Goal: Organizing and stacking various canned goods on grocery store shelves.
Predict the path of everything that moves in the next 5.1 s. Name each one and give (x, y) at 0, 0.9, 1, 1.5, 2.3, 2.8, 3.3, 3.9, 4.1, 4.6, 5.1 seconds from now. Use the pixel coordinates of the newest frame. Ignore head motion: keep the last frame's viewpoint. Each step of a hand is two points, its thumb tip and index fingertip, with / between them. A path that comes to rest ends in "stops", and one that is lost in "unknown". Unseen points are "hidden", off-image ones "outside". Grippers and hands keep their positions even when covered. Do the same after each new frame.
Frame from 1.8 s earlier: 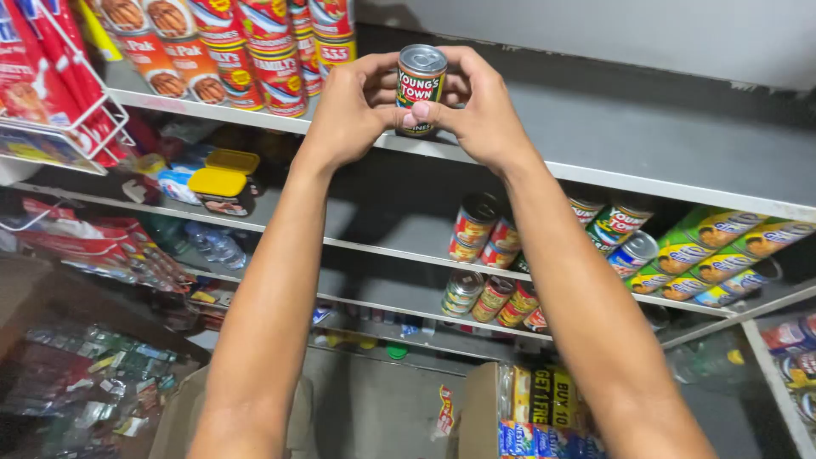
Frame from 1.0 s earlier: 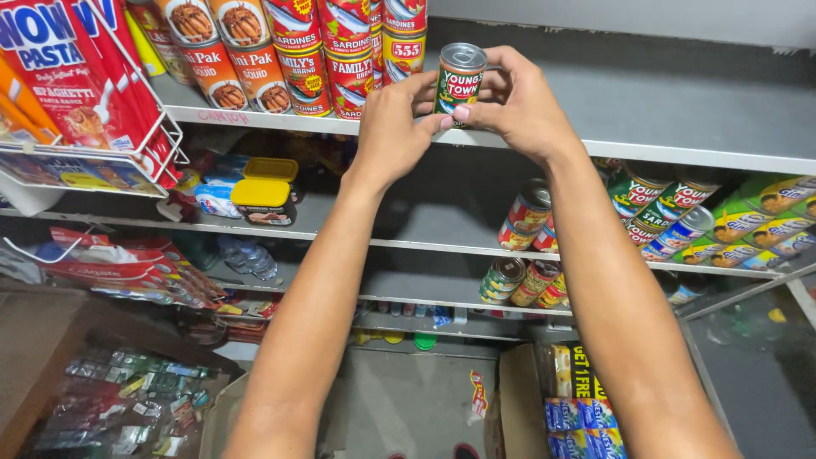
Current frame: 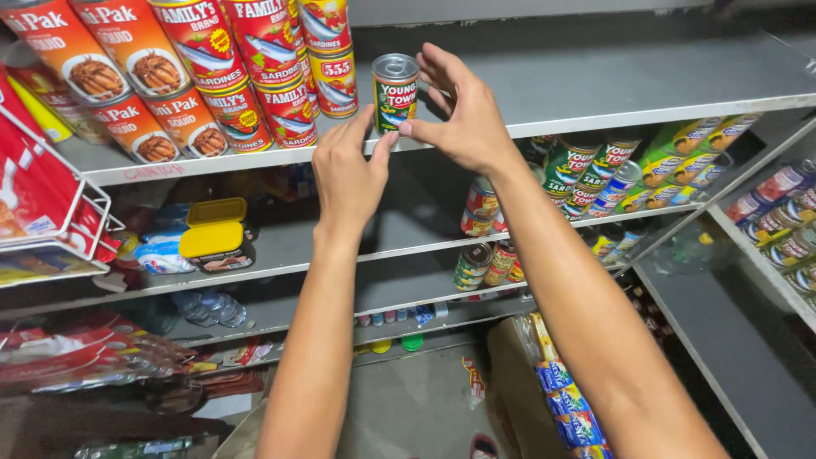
green Young's Town sardine can, gold lid: hidden outside outside outside outside outside outside outside outside outside (695, 410)
left hand: (394, 139)/(375, 107) outside outside outside outside outside outside outside outside outside outside/(513, 411)
right hand: (404, 126)/(426, 48) outside outside outside outside outside outside outside outside outside (748, 441)/(715, 374)

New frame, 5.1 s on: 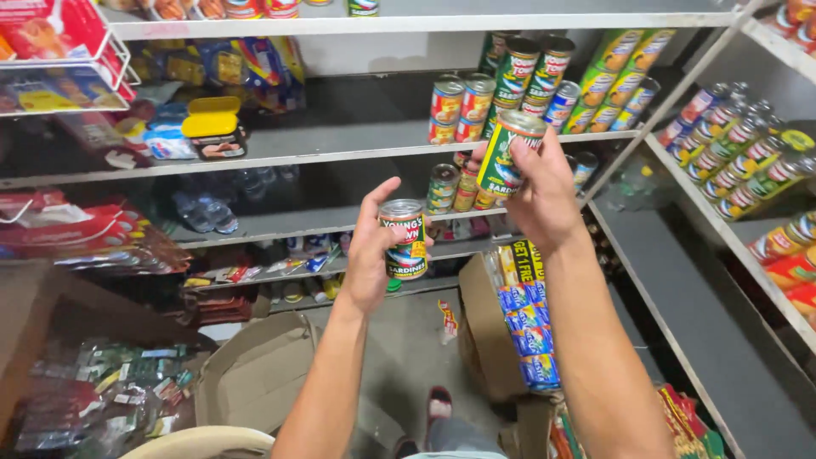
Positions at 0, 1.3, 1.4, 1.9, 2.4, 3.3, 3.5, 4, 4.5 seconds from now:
green Young's Town sardine can, silver lid: (363, 6) (363, 6) (363, 6) outside outside outside outside outside outside
green Young's Town sardine can, gold lid: (509, 153) outside outside outside outside outside outside outside outside
dark green Young's Town sardine can, silver lid: (404, 240) (290, 6) (287, 1) outside outside outside outside outside outside
left hand: (399, 229)/(396, 178) (323, 10)/outside (318, 4)/outside outside outside outside outside outside outside
right hand: (517, 137)/(511, 113) outside outside outside outside outside outside outside outside

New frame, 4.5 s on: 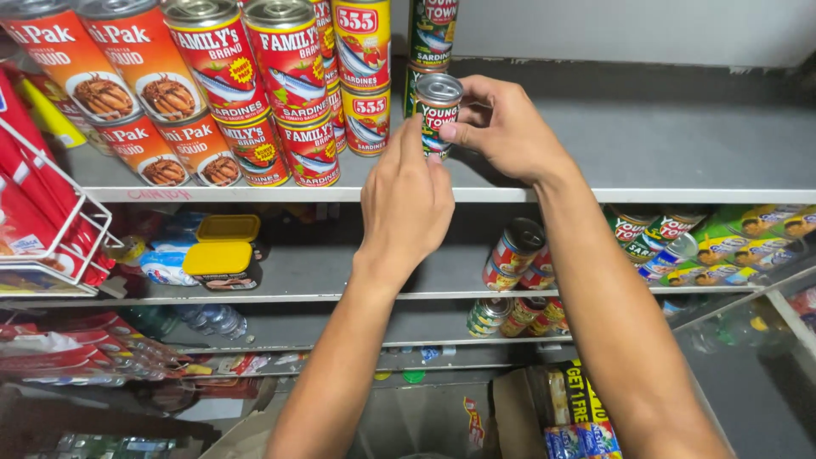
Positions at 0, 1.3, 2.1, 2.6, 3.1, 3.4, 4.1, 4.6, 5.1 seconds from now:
left hand: (434, 156)/(413, 109) (433, 172)/(422, 133) outside unknown
right hand: (441, 130)/(437, 97) (454, 130)/(484, 72) outside unknown

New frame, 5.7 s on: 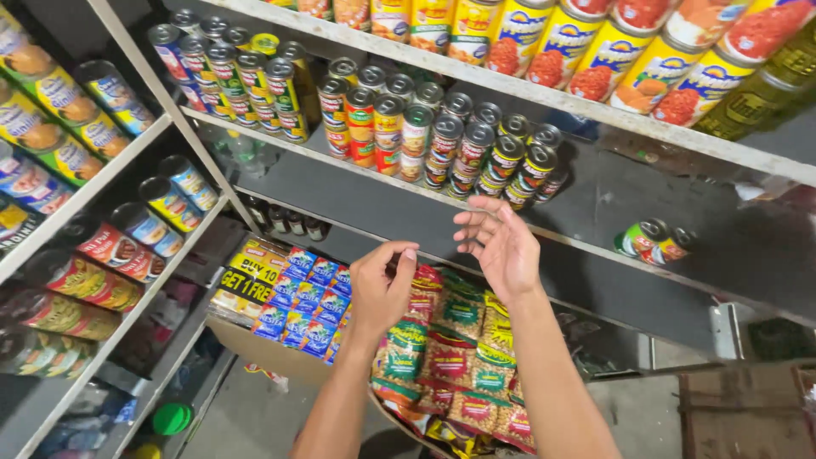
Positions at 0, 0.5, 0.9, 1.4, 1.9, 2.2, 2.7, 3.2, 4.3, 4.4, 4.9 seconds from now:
green and white Young's Town can: (283, 84) (283, 84) (283, 84) (293, 85) (291, 88) (286, 95) (293, 88) (287, 98) outside outside outside
green and yellow Young's Town sardine can, gold lid: (293, 124) (293, 124) (293, 124) (293, 124) (299, 119) (302, 116) (300, 118) (303, 128) outside outside outside
left hand: (410, 249)/(415, 245) (235, 206)/(229, 183) (270, 163)/(253, 134) (293, 137)/(280, 105) (293, 131)/(276, 102) (295, 127)/(286, 102) (305, 129)/(284, 106) (298, 130)/(280, 114) outside outside unknown
right hand: (508, 206)/(473, 202) (308, 186)/(314, 168) (285, 144)/(310, 123) (284, 102)/(304, 78) (276, 102)/(302, 86) (266, 110)/(299, 88) (269, 102)/(302, 95) (278, 110)/(293, 89) outside outside outside

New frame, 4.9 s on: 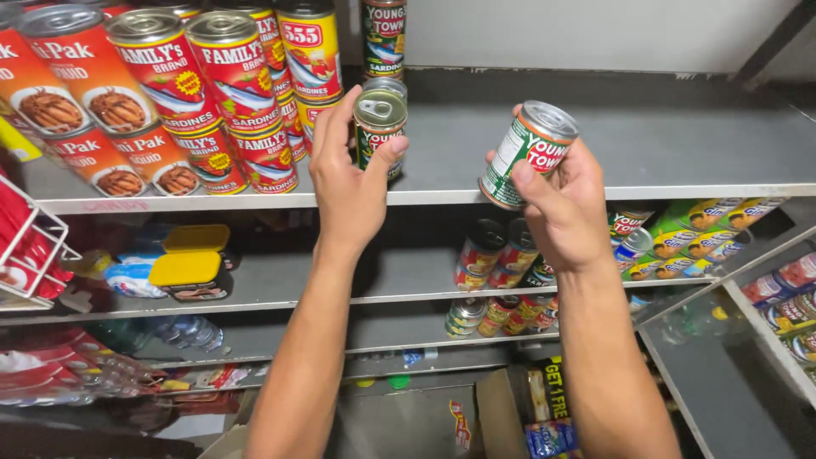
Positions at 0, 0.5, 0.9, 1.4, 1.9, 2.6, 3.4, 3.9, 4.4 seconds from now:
green and white Young's Town can: (528, 156) (465, 110) (425, 41) (374, 38) (363, 41) (363, 41) (359, 42) (354, 32) (354, 32)
green and yellow Young's Town sardine can, gold lid: (380, 131) (385, 136) (376, 140) (382, 140) (379, 142) (374, 140) (362, 145) stops
left hand: (403, 138)/(359, 89) (411, 153)/(355, 102) (395, 160)/(356, 119) (402, 168)/(362, 141) (397, 174)/(358, 132) (394, 180)/(357, 119) (379, 170)/(339, 126) (384, 180)/(341, 131) (380, 181)/(341, 132)
right hand: (520, 164)/(523, 116) (459, 121)/(472, 82) (418, 54)/(451, 20) (356, 61)/(399, 22) (404, 94)/(418, 68) (379, 157)/(386, 104) (365, 91)/(379, 81) (434, 13)/(426, 17) (379, 65)/(361, 14)

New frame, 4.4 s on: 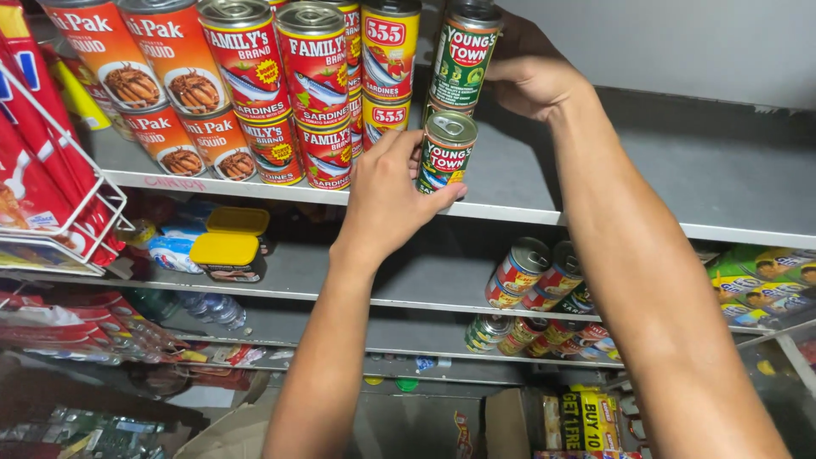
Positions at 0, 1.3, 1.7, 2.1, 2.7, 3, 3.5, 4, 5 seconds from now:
green Young's Town sardine can, silver lid: hidden hidden hidden hidden hidden (505, 123) (504, 125) (504, 129) (579, 134)
green and yellow Young's Town sardine can, gold lid: (445, 152) (453, 161) (455, 160) (456, 160) (453, 161) (449, 157) (451, 156) (451, 155) (522, 169)
left hand: (462, 190)/(429, 138) (469, 156)/(437, 111) (467, 156)/(436, 112) (466, 156)/(439, 108) (477, 172)/(438, 129) (476, 171)/(437, 126) (476, 173)/(438, 126) (490, 168)/(437, 119) (701, 332)/(687, 325)
right hand: (470, 75)/(458, 24) (472, 116)/(515, 48) (466, 127)/(506, 75) (466, 127)/(505, 77) (468, 122)/(455, 64) (518, 144)/(490, 82) (498, 152)/(497, 90) (494, 156)/(500, 106) (793, 297)/outside

